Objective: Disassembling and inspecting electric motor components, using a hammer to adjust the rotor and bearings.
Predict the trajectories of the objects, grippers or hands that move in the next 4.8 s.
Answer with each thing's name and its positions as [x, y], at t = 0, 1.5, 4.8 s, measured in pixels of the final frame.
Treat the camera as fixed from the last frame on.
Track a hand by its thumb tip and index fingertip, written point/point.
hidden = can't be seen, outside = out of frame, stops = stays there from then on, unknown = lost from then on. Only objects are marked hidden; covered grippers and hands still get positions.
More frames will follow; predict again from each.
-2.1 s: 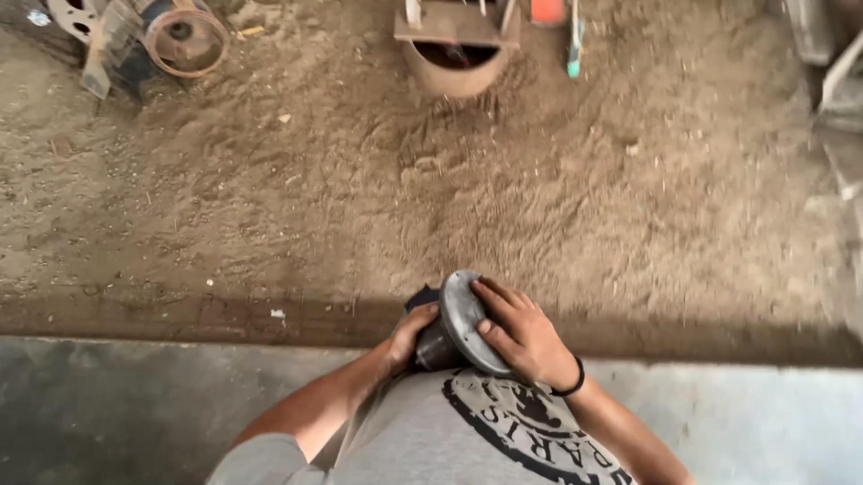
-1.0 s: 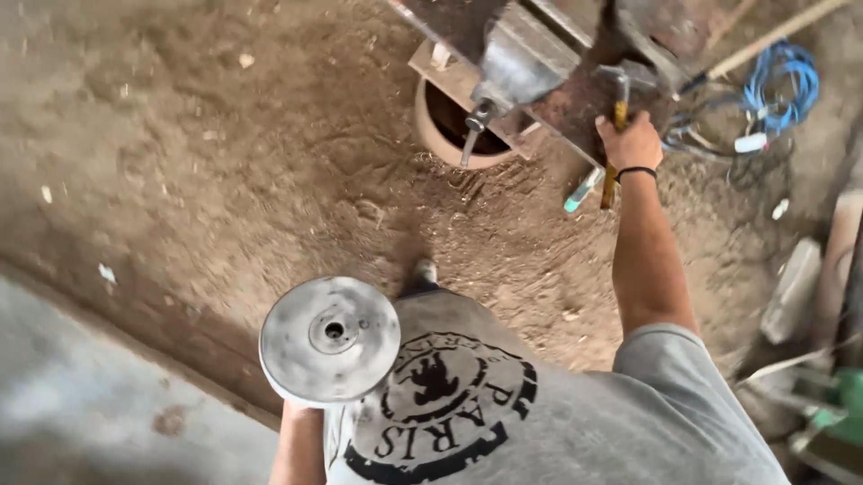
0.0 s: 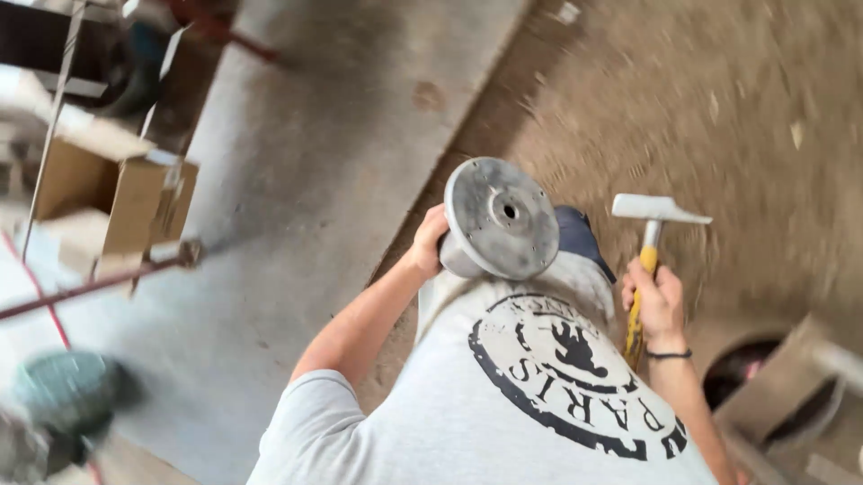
motor rotor with round metal end cap: [496, 222] outside outside
hammer with yellow handle: [650, 256] outside outside
left hand: [462, 214]/[470, 202] outside outside
right hand: [635, 262]/[633, 272] outside outside

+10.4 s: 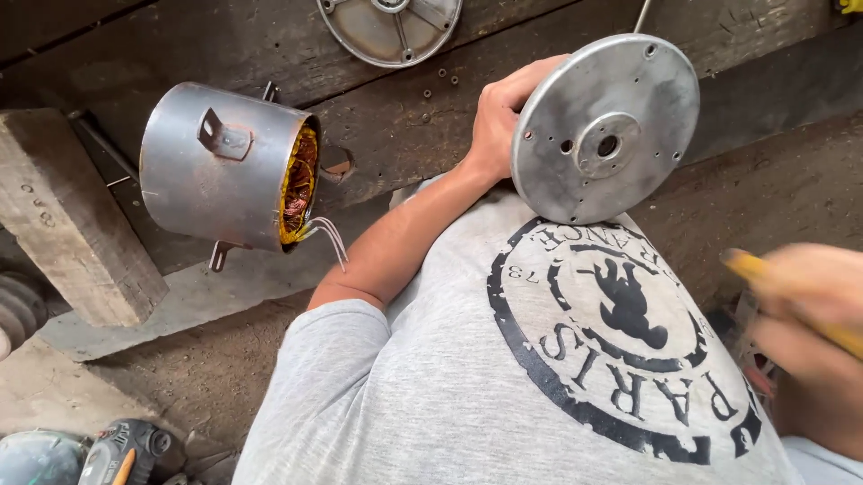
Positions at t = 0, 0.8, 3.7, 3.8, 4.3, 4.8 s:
hammer with yellow handle: [802, 303] [716, 207] [811, 316] [800, 286] [803, 315] [788, 328]
left hand: [574, 113]/[579, 68] [578, 119]/[582, 73] [579, 112]/[586, 66] [580, 117]/[586, 70] [591, 125]/[598, 84] [583, 121]/[591, 85]
right hand: [765, 301]/[790, 273] [714, 253]/[707, 238] [826, 325]/[802, 285] [771, 312]/[754, 272] [810, 301]/[795, 289] [763, 339]/[800, 334]

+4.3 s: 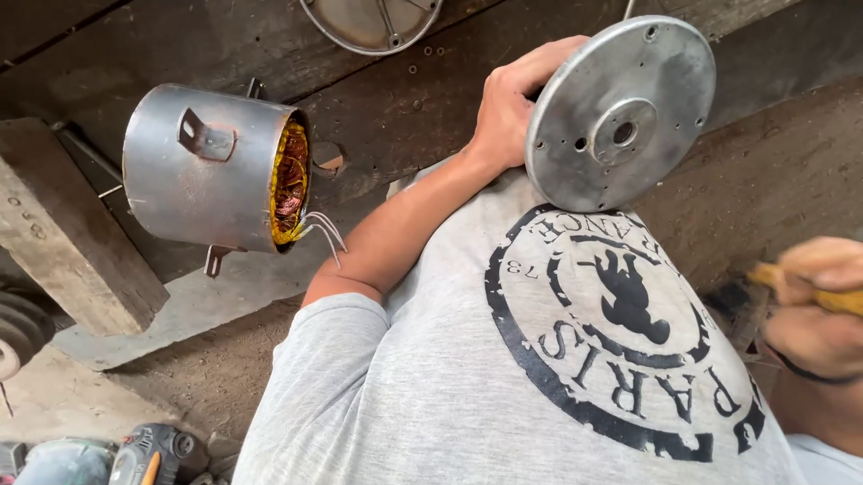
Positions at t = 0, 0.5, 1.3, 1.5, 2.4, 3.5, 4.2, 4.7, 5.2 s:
motor rotor with round metal end cap: [618, 119] [612, 123] [609, 107] [597, 100] [630, 24] [635, 79] [601, 103] [596, 105] [615, 123]
hammer with yellow handle: [823, 291] [807, 305] [777, 46] [713, 1] [749, 46] stops
left hand: [590, 105]/[596, 61] [582, 101]/[589, 63] [576, 75]/[582, 35] [583, 70]/[572, 23] [585, 200]/[599, 182] [514, 184]/[509, 144] [639, 146]/[619, 88] [633, 156]/[610, 95] [640, 171]/[614, 110]
right hand: [831, 276]/[813, 264] [781, 318]/[820, 311] [757, 50]/[774, 46] [700, 14]/outside outside [750, 65]/[708, 10] [702, 84]/[673, 54] [691, 78]/[660, 59] [706, 112]/[620, 76]

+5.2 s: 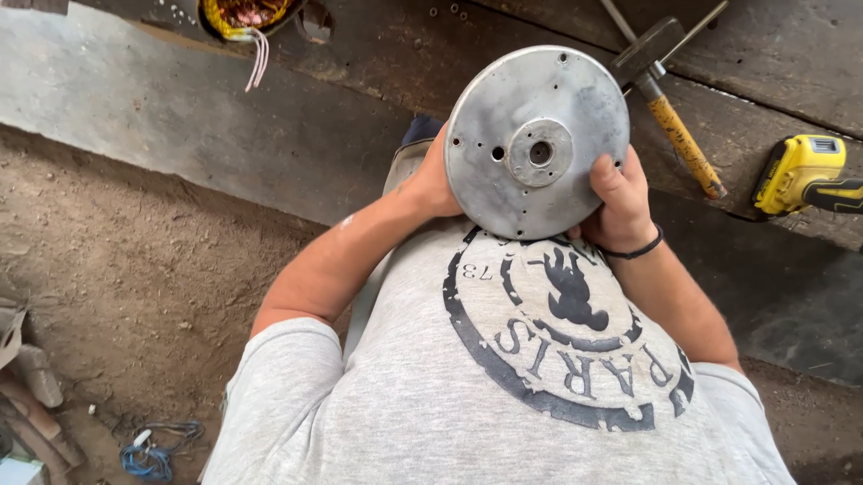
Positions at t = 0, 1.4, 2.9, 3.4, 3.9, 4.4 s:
motor rotor with round metal end cap: [538, 143] [555, 110] [528, 135] [518, 136] [499, 166] [504, 164]
left hand: [532, 197]/[544, 132] [462, 85]/[484, 64] [482, 157]/[485, 108] [448, 154]/[468, 126] [395, 123]/[425, 179] [415, 136]/[425, 177]
right hand: [599, 163]/[566, 120] [603, 155]/[614, 98] [570, 177]/[590, 116] [529, 203]/[549, 167] [508, 220]/[496, 222] [516, 220]/[503, 219]

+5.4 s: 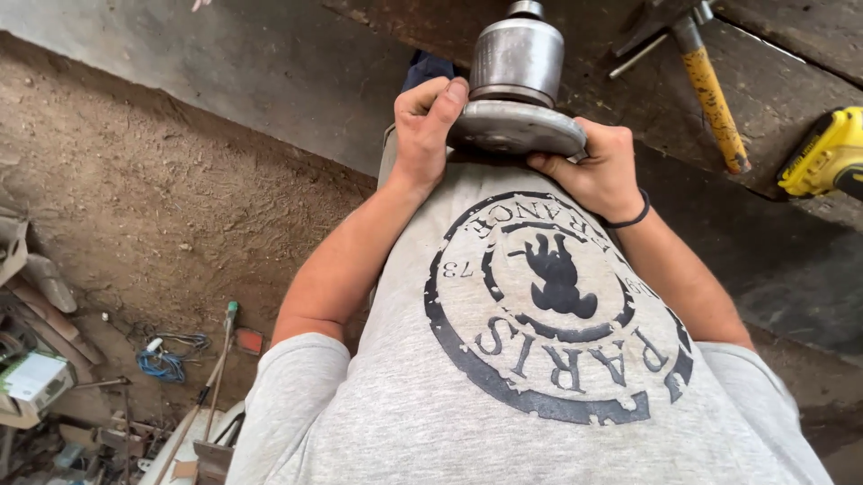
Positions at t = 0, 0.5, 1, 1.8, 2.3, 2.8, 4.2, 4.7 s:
motor rotor with round metal end cap: [515, 92] [497, 96] [507, 90] [504, 24] [499, 51] [458, 40] [497, 114] [515, 95]
left hand: [459, 87]/[429, 124] [457, 46]/[465, 73] [488, 117]/[506, 33] [480, 110]/outside [442, 116]/[512, 2] [427, 39]/outside [498, 36]/[529, 52] [416, 130]/[422, 151]
right hand: [531, 158]/[546, 139] [505, 157]/[528, 148] [524, 142]/[535, 160] [582, 36]/outside outside/[568, 4] [492, 12]/outside outside/[553, 34] [509, 25]/[593, 59]

